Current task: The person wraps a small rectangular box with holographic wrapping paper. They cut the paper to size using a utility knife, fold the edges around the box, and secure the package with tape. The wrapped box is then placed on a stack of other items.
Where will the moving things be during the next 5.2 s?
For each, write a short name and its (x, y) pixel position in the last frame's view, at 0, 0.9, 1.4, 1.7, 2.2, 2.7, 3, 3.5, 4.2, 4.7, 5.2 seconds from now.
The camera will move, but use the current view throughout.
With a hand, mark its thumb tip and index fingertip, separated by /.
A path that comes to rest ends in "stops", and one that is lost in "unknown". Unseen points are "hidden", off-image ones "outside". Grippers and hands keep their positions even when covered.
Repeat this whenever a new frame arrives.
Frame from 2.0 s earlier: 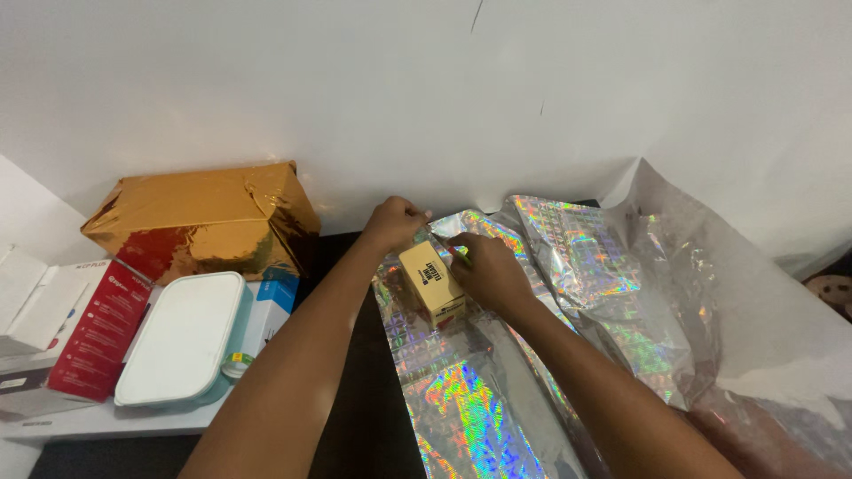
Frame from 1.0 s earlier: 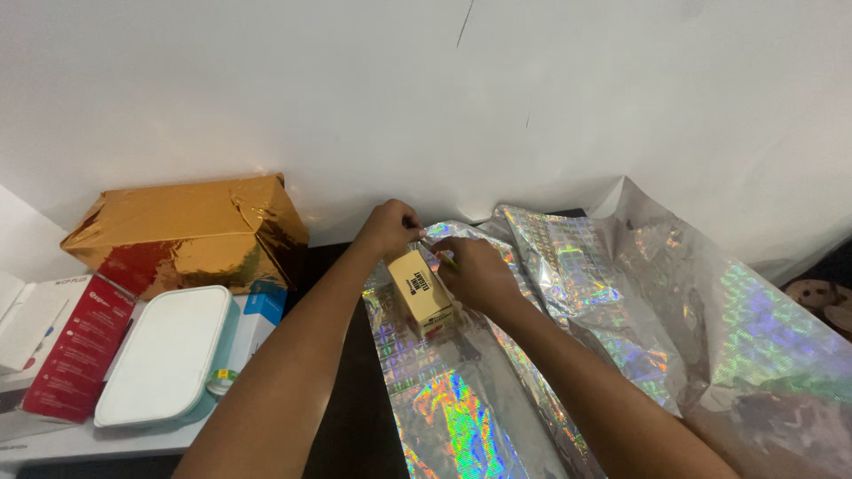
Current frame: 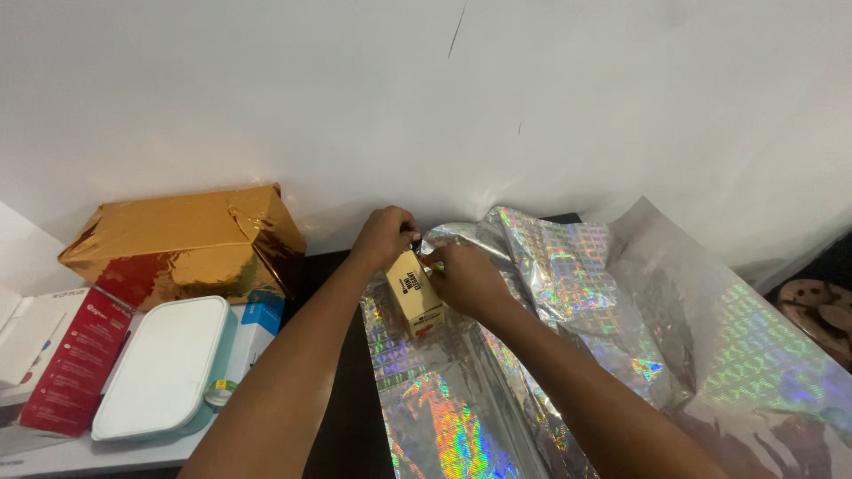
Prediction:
holographic wrapping paper with red backing: (572, 343) (573, 345) (570, 347) (569, 346) (567, 346) (568, 339) (566, 340) (565, 340) (554, 343) (557, 343) (564, 350)
knife with lime-green handle: (433, 265) (444, 272) (461, 273) (442, 255) (441, 257) (440, 260) (440, 261) (485, 270) (485, 266) stops
left hand: (417, 236)/(412, 230) (419, 239)/(415, 229) (423, 231)/(419, 221) (421, 228)/(423, 220) (419, 226)/(423, 219) (420, 223)/(423, 223) (421, 212)/(421, 202) (382, 258)/(379, 269) (392, 266)/(388, 246) (449, 329)/(402, 239) (450, 327)/(401, 238)
right hand: (432, 276)/(425, 260) (447, 279)/(442, 262) (460, 281)/(454, 259) (442, 265)/(437, 251) (435, 260)/(433, 247) (437, 267)/(431, 254) (446, 275)/(437, 250) (480, 270)/(479, 240) (478, 272)/(473, 244) (478, 273)/(479, 236) (479, 271)/(483, 235)

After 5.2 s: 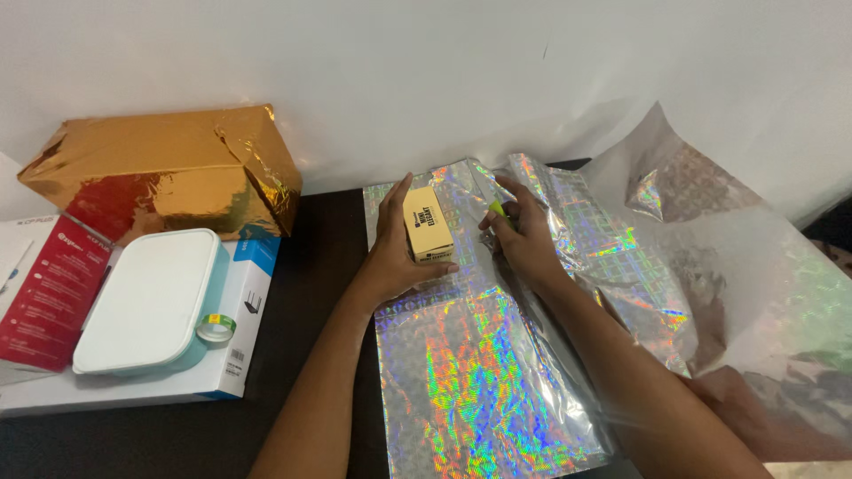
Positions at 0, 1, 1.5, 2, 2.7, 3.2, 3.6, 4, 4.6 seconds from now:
small yellow cardboard box: (427, 226) (429, 231) (428, 230) (428, 229) (411, 216) (346, 197) (393, 192) (431, 214) (432, 238)
holographic wrapping paper with red backing: (575, 299) (589, 308) (602, 299) (607, 305) (601, 305) (597, 303) (598, 303) (576, 299) (576, 299)
knife with lime-green handle: (495, 208) (515, 211) (552, 178) (592, 181) (537, 224) (509, 258) (524, 267) (480, 200) (496, 196)
left hand: (458, 273)/(407, 176) (452, 281)/(411, 178) (452, 283)/(412, 178) (453, 283)/(411, 178) (443, 256)/(407, 179) (352, 205)/(341, 177) (380, 216)/(362, 181) (416, 233)/(400, 193) (426, 230)/(399, 220)
right hand: (489, 216)/(496, 178) (510, 198)/(510, 182) (553, 175)/(541, 172) (583, 177)/(576, 178) (511, 234)/(512, 240) (502, 273)/(506, 248) (512, 282)/(499, 255) (453, 236)/(459, 178) (482, 205)/(485, 183)

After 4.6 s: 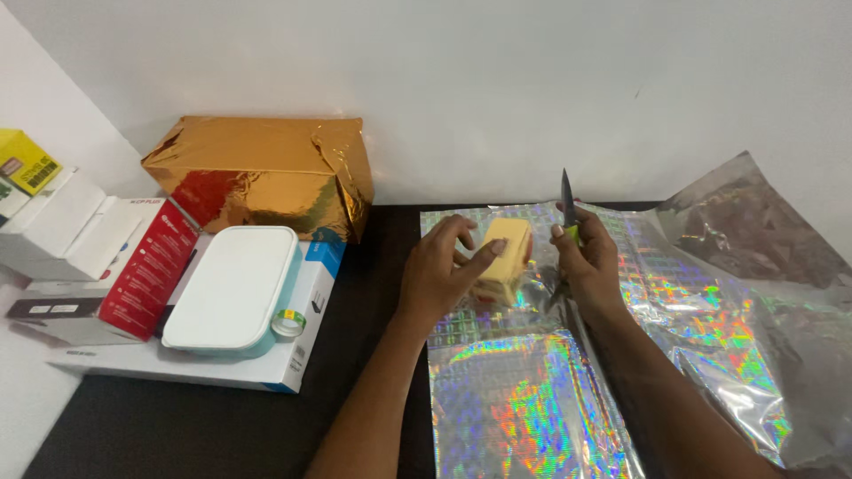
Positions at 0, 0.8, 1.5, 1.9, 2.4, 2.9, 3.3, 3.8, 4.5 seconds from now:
small yellow cardboard box: (502, 258) (515, 268) (512, 274) (512, 274) (504, 266) (489, 219) (487, 236) (489, 262) (489, 262)
holographic wrapping paper with red backing: (632, 333) (632, 333) (645, 344) (641, 342) (642, 340) (643, 345) (649, 339) (651, 338) (627, 328)
knife with lime-green handle: (570, 224) (565, 229) (570, 212) (578, 223) (510, 258) (503, 211) (504, 239) (480, 181) (273, 251)
left hand: (501, 250)/(472, 237) (529, 304)/(513, 228) (448, 245)/(423, 204) (441, 248)/(424, 201) (439, 240)/(415, 200) (438, 237)/(415, 203) (433, 236)/(409, 204) stops
right hand: (556, 231)/(559, 210) (565, 220)/(551, 225) (545, 225)/(547, 230) (558, 237)/(562, 244) (485, 302)/(529, 245) (477, 238)/(515, 204) (472, 259)/(513, 226) (478, 196)/(486, 194) (276, 265)/(259, 247)

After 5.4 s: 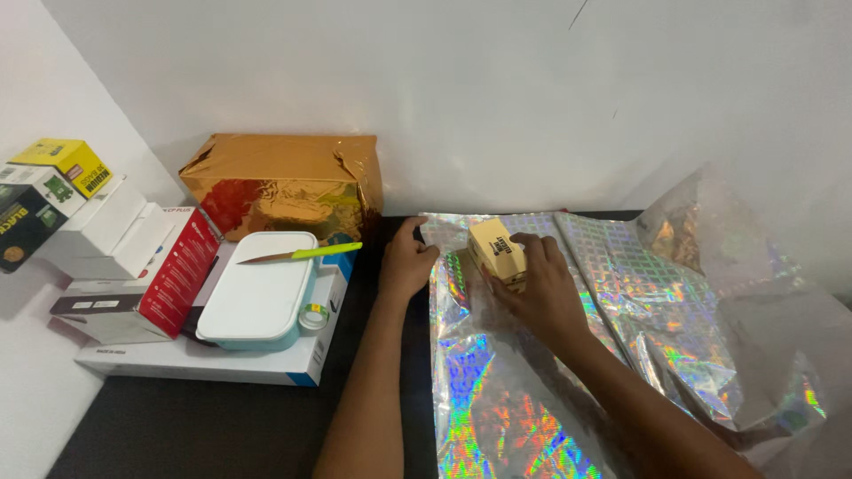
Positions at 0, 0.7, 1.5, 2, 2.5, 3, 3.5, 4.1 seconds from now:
small yellow cardboard box: (498, 253) (648, 232) (505, 225) (526, 238) (511, 253) (563, 222) (519, 253) (522, 237)
left hand: (434, 250)/(422, 220) (416, 254)/(407, 226) (457, 257)/(451, 229) (467, 274)/(459, 267) (464, 281)/(450, 244) (467, 282)/(449, 231) (458, 286)/(455, 237) (459, 268)/(453, 232)
right hand: (491, 278)/(516, 238) (658, 253)/(683, 233) (526, 240)/(537, 219) (526, 260)/(549, 232) (536, 269)/(546, 239) (579, 247)/(591, 237) (549, 268)/(547, 240) (532, 262)/(551, 237)

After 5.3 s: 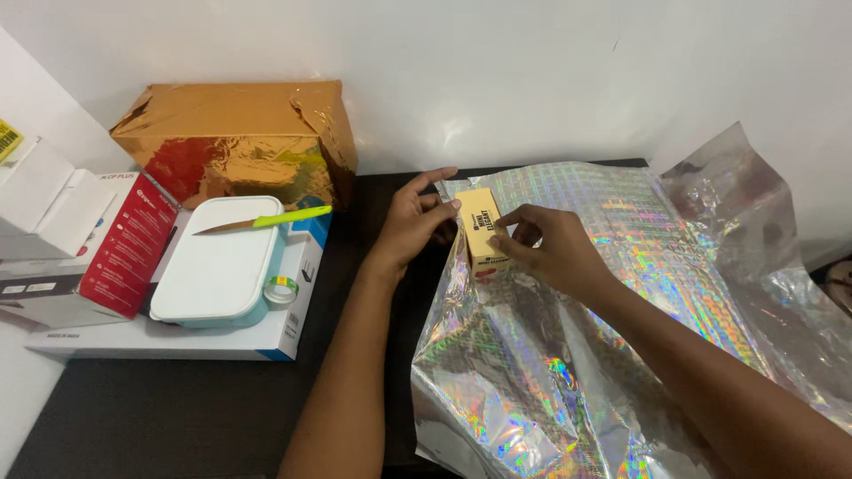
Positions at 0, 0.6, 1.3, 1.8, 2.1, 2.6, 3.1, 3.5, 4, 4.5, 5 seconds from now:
small yellow cardboard box: (482, 232) (472, 218) (469, 223) (467, 225) (466, 227) (472, 225) (470, 227) (459, 221) (485, 222) stops
holographic wrapping paper with red backing: (619, 313) (608, 318) (605, 318) (607, 321) (607, 320) (608, 319) (614, 318) (608, 319) (602, 321) (605, 320) (598, 328)
left hand: (455, 207)/(456, 173) (432, 217)/(437, 183) (425, 216)/(432, 183) (448, 214)/(452, 171) (454, 213)/(456, 168) (454, 229)/(464, 175) (454, 209)/(437, 162) (431, 210)/(403, 167) (423, 204)/(404, 167) (443, 192)/(423, 157) (481, 208)/(463, 165)
right hand: (493, 244)/(501, 225) (481, 258)/(484, 218) (465, 276)/(476, 207) (466, 272)/(467, 209) (466, 275)/(465, 217) (466, 273)/(466, 216) (465, 275)/(467, 213) (443, 258)/(461, 212) (467, 261)/(488, 218) (489, 225)/(488, 211) (492, 226)/(484, 218)

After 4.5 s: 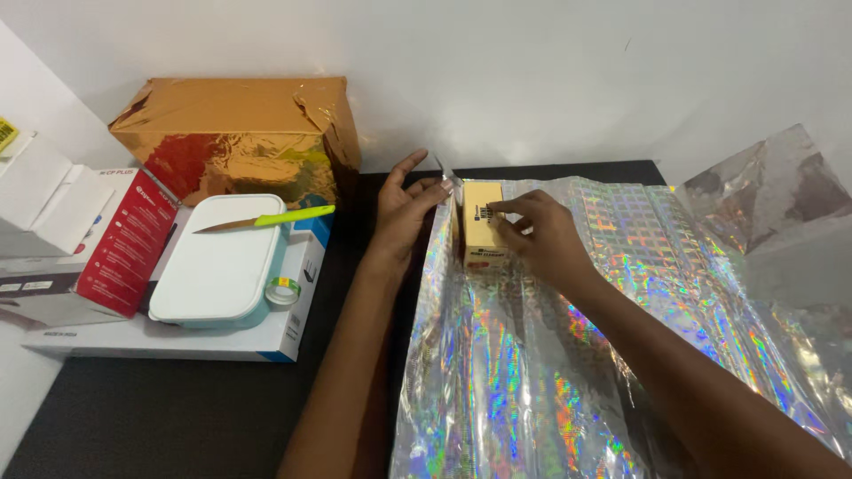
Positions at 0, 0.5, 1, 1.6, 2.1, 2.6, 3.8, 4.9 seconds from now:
small yellow cardboard box: (485, 225) (489, 223) hidden hidden hidden (504, 211) (533, 189) (530, 185)
holographic wrapping paper with red backing: (612, 319) (605, 328) (608, 326) (607, 334) (603, 338) (588, 333) (582, 352) (540, 326)
left hand: (448, 187)/(428, 151) (486, 204)/(469, 160) (486, 212)/(477, 163) (501, 232)/(465, 145) (508, 245)/(501, 165) (482, 221)/(484, 195) (503, 190)/(514, 173) (496, 178)/(504, 168)
right hand: (495, 221)/(493, 207) (498, 222)/(489, 214) (500, 181)/(502, 194) (491, 170)/(496, 179) (526, 172)/(532, 181) (553, 213)/(551, 208) (608, 228)/(620, 208) (599, 181)/(591, 174)

